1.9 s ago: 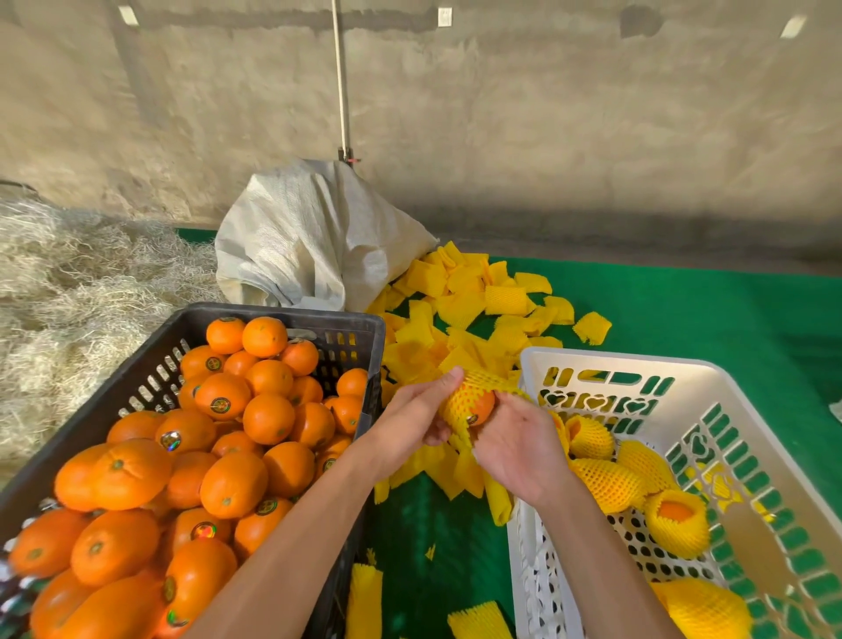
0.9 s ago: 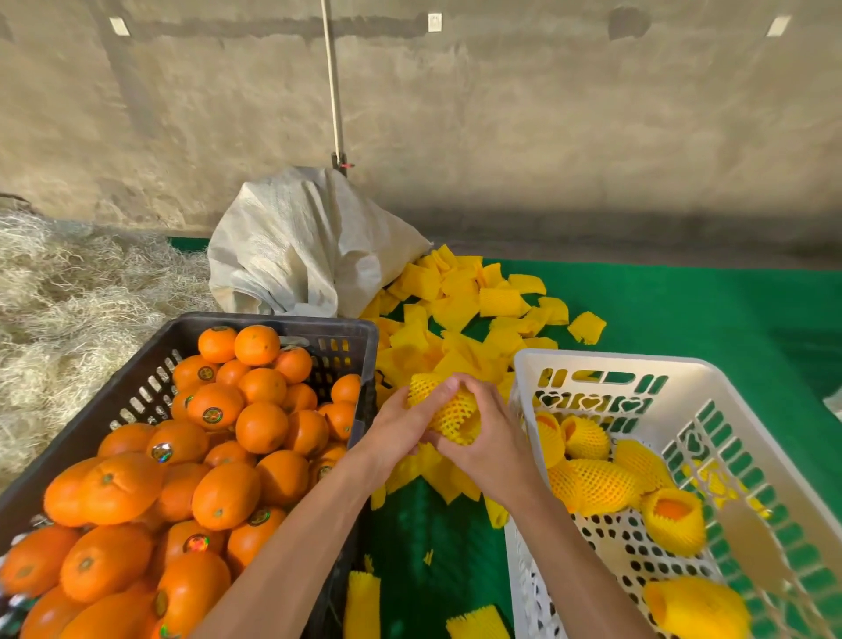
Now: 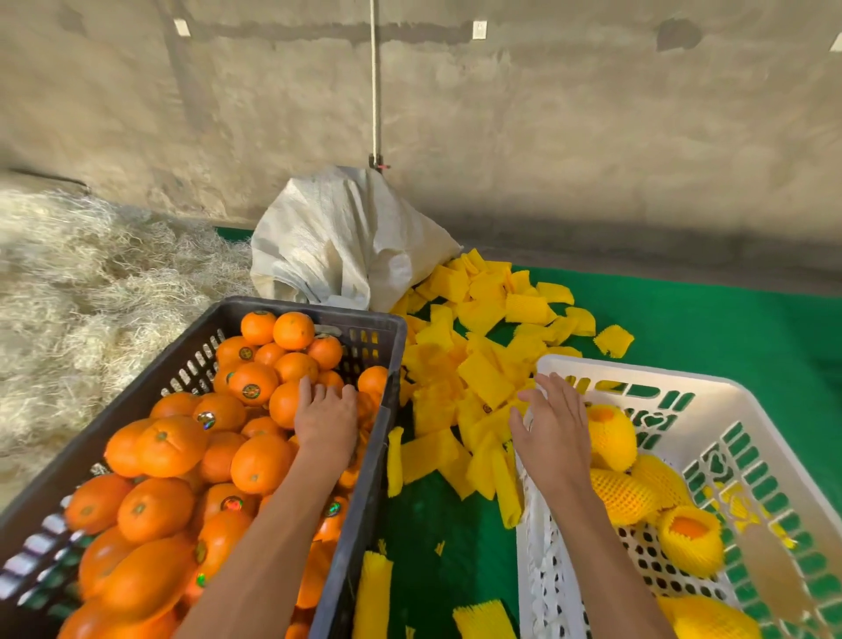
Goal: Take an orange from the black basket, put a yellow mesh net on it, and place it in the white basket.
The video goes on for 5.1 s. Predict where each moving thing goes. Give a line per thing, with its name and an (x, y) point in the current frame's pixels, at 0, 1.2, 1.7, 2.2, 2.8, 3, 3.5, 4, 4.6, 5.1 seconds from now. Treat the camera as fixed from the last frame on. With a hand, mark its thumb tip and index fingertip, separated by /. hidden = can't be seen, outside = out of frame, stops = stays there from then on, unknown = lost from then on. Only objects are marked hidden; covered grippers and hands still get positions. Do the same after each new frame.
orange: (289, 404) (451, 402) (434, 391) (466, 398) (475, 409) (476, 415) (447, 372) (473, 398) (490, 431) (449, 390)
yellow mesh net: hidden (481, 423) (474, 422) (503, 402) (521, 398) (524, 401) (487, 419) (500, 424) (498, 433) (458, 385)
left hand: (346, 408)/(349, 385) (445, 380)/(455, 369) (461, 402)/(437, 369) (480, 422)/(476, 373) (493, 439)/(482, 383) (498, 441)/(483, 390) (457, 375)/(430, 354) (480, 398)/(476, 384) (510, 459)/(510, 428) (471, 368)/(469, 377)
right hand: (517, 410)/(523, 399) (466, 422)/(474, 393) (498, 422)/(491, 425) (503, 414)/(506, 421) (511, 417)/(506, 393) (515, 406)/(509, 395) (480, 423)/(486, 402) (485, 415)/(489, 408) (486, 424)/(475, 413) (478, 415)/(505, 372)

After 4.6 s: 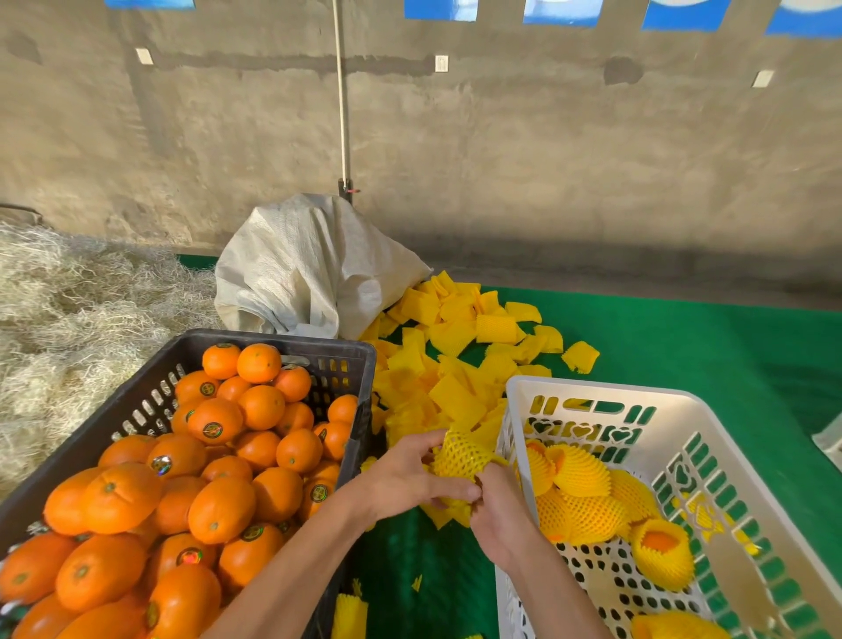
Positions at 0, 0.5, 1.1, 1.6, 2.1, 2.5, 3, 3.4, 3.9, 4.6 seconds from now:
orange: (459, 460) (417, 421) (550, 414) (536, 473) stops
yellow mesh net: (464, 464) (425, 418) (548, 415) (536, 473) stops
orange: (299, 451) (299, 451) (299, 451) (295, 452) (346, 378) (410, 390) (419, 437) (404, 421) (431, 423) (447, 447)
yellow mesh net: hidden hidden hidden (395, 488) (393, 487) (416, 469) (455, 438) (432, 438) (466, 431) (486, 449)
left hand: (482, 487)/(481, 454) (439, 396)/(438, 403) (421, 401)/(415, 387) (312, 450)/(314, 426) (370, 383)/(344, 351) (415, 393)/(399, 360) (471, 454)/(446, 419) (415, 419)/(420, 402) (444, 455)/(455, 432) (460, 472)/(469, 452)
right hand: (458, 450)/(447, 439) (447, 443)/(473, 398) (529, 430)/(579, 400) (451, 462)/(452, 444) (370, 550)/(367, 510) (388, 494)/(397, 460) (460, 439)/(469, 422) (441, 468)/(422, 456) (466, 447)/(469, 447) (477, 464)/(472, 458)

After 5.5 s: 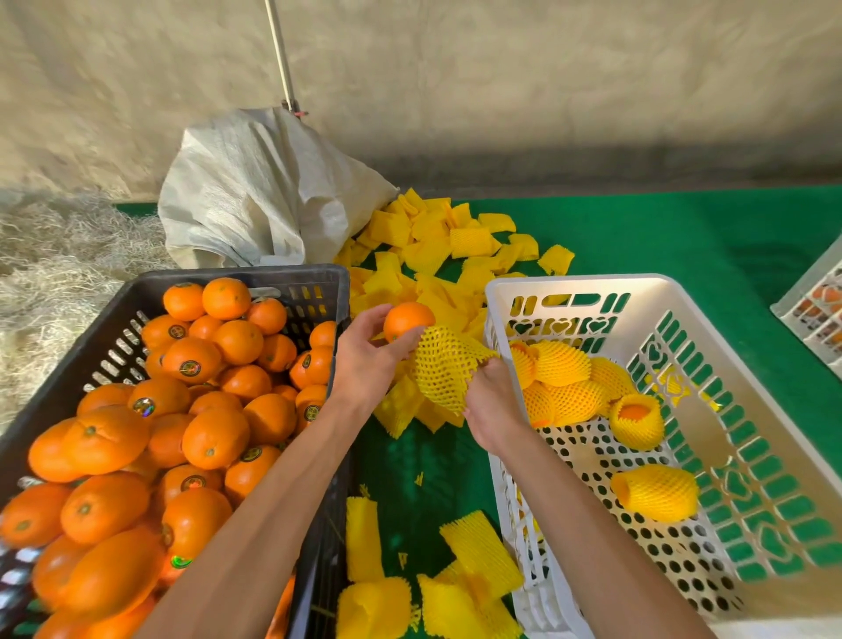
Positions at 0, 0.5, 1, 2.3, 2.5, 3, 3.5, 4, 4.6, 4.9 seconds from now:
orange: (409, 324) (444, 364) (443, 369) (540, 327) (533, 332) stops
yellow mesh net: (447, 366) (448, 367) (432, 372) (540, 325) (533, 332) stops
orange: (270, 419) (270, 419) (270, 419) hidden hidden (294, 335) (379, 325) (377, 328) (392, 344) (388, 342)
yellow mesh net: (399, 406) (399, 406) (399, 406) (399, 406) (399, 406) (399, 406) (396, 393) (404, 351) (416, 351) (423, 354)
left hand: (419, 328)/(392, 306) (430, 321)/(443, 333) (430, 325)/(432, 353) (324, 329)/(333, 308) (302, 412)/(295, 391) (316, 318)/(297, 315) (372, 302)/(381, 307) (360, 301)/(367, 291) (430, 330)/(412, 318) (433, 340)/(407, 321)
right hand: (444, 353)/(437, 359) (451, 356)/(441, 353) (458, 343)/(430, 339) (491, 347)/(496, 329) (446, 373)/(444, 361) (428, 409)/(427, 385) (400, 411)/(408, 387) (400, 362)/(401, 372) (435, 347)/(432, 328) (443, 345)/(440, 327)

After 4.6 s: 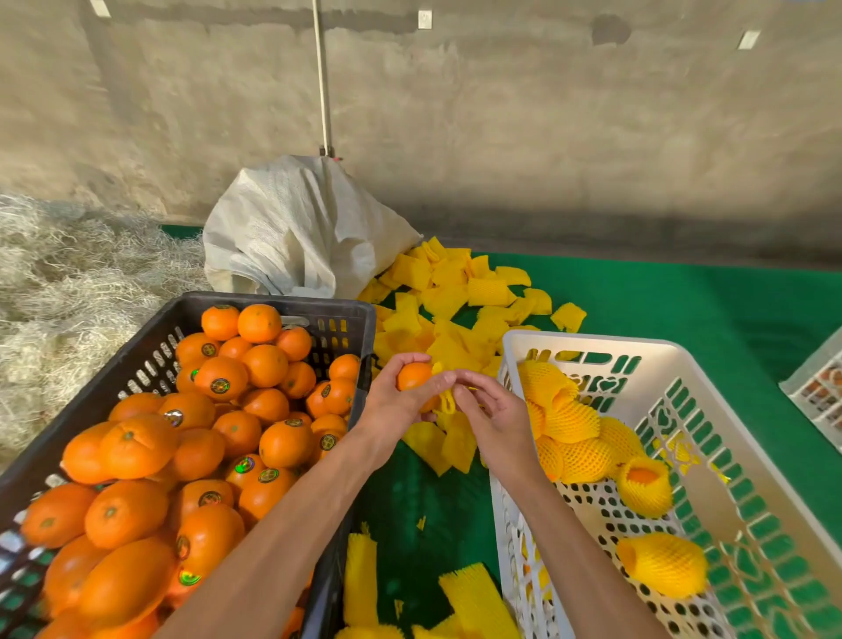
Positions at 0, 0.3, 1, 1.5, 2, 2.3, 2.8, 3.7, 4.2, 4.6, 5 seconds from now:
orange: (417, 382) (414, 380) (433, 383) (449, 389) (449, 391) (449, 388) (429, 361) (466, 415) (468, 411) (473, 405) (440, 373)
yellow mesh net: (445, 391) (450, 394) (467, 378) (488, 385) (496, 377) (504, 384) (494, 396) (474, 418) (473, 415) (479, 409) (450, 373)
left hand: (453, 372)/(435, 360) (455, 382)/(430, 361) (455, 403)/(442, 360) (470, 415)/(458, 369) (472, 414)/(463, 378) (474, 398)/(466, 370) (430, 349)/(427, 344) (446, 371)/(452, 402) (481, 397)/(486, 390) (488, 419)/(482, 401) (439, 346)/(431, 375)
right hand: (455, 390)/(454, 371) (462, 388)/(461, 371) (470, 390)/(468, 384) (473, 403)/(467, 397) (474, 402)/(470, 377) (500, 392)/(498, 385) (483, 400)/(480, 376) (456, 411)/(459, 383) (460, 394)/(454, 381) (472, 394)/(462, 380) (485, 380)/(491, 363)

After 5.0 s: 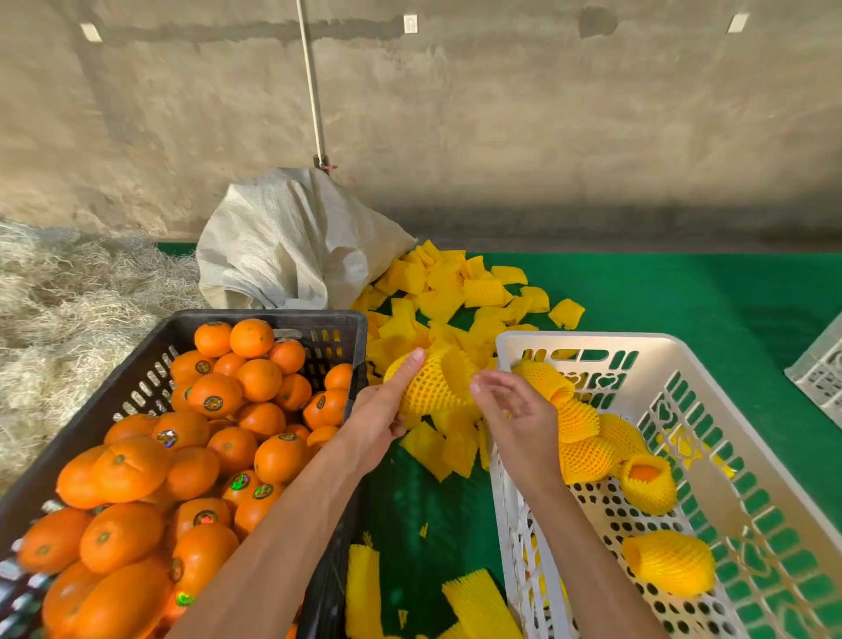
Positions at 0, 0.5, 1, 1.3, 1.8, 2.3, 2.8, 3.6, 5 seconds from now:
orange: (426, 381) (467, 398) (539, 387) (610, 515) stops
yellow mesh net: (435, 381) (467, 396) (539, 385) (610, 514) stops
orange: (282, 458) (282, 458) (276, 463) (298, 412) (421, 395) (408, 399) (413, 400) (439, 419) (452, 429)
yellow mesh net: (363, 590) (363, 590) (363, 590) (363, 590) (359, 594) (436, 418) (450, 413) (472, 398) (464, 434)
left hand: (426, 353)/(422, 382) (458, 377)/(455, 388) (305, 473)/(307, 432) (317, 417)/(306, 384) (429, 383)/(407, 361) (391, 359)/(409, 376) (423, 379)/(413, 384) (471, 440)/(450, 404) (435, 385)/(454, 403)
right hand: (474, 385)/(480, 367) (449, 424)/(479, 369) (526, 398)/(545, 384) (441, 429)/(436, 422) (377, 583)/(372, 538) (435, 420)/(447, 431) (465, 401)/(452, 390) (465, 408)/(458, 388) (462, 401)/(449, 395)

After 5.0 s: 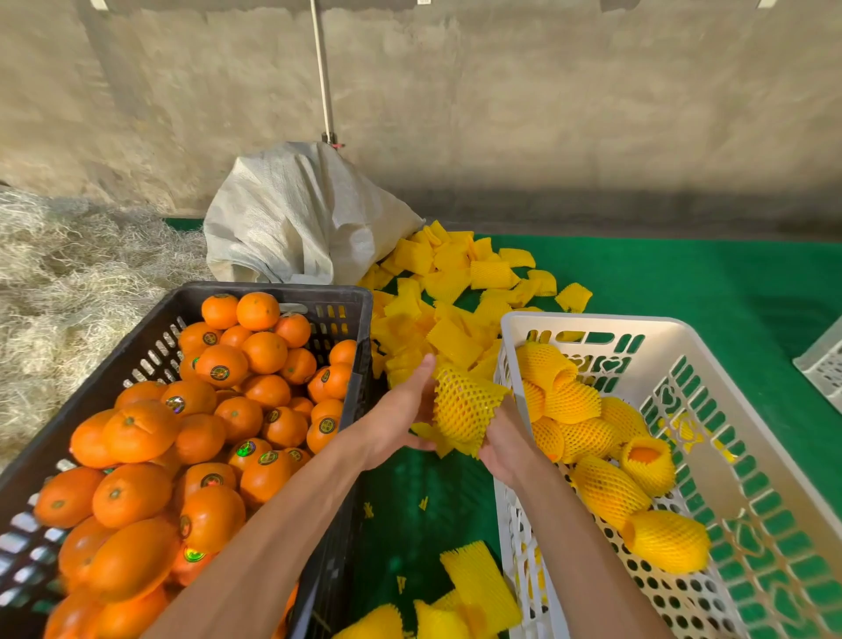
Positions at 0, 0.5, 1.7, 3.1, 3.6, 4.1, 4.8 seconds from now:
orange: (454, 403) (443, 387) (547, 373) (636, 579) stops
yellow mesh net: (466, 408) (434, 395) (544, 371) (638, 585) stops
orange: (325, 432) (325, 432) hidden (333, 348) (409, 389) (403, 389) (417, 385)
yellow mesh net: (480, 584) (480, 584) (480, 584) (484, 593) (480, 590) (440, 401) (446, 401)
left hand: (439, 360)/(457, 379) (430, 351)/(442, 376) (347, 336)/(350, 330) (367, 349)/(324, 323) (452, 396)/(397, 367) (430, 379)/(409, 382) (451, 387)/(431, 376)
right hand: (465, 377)/(452, 371) (468, 371)/(441, 365) (536, 378)/(575, 365) (478, 584)/(475, 554) (474, 562)/(466, 537) (442, 402)/(451, 403) (449, 408)/(435, 404)

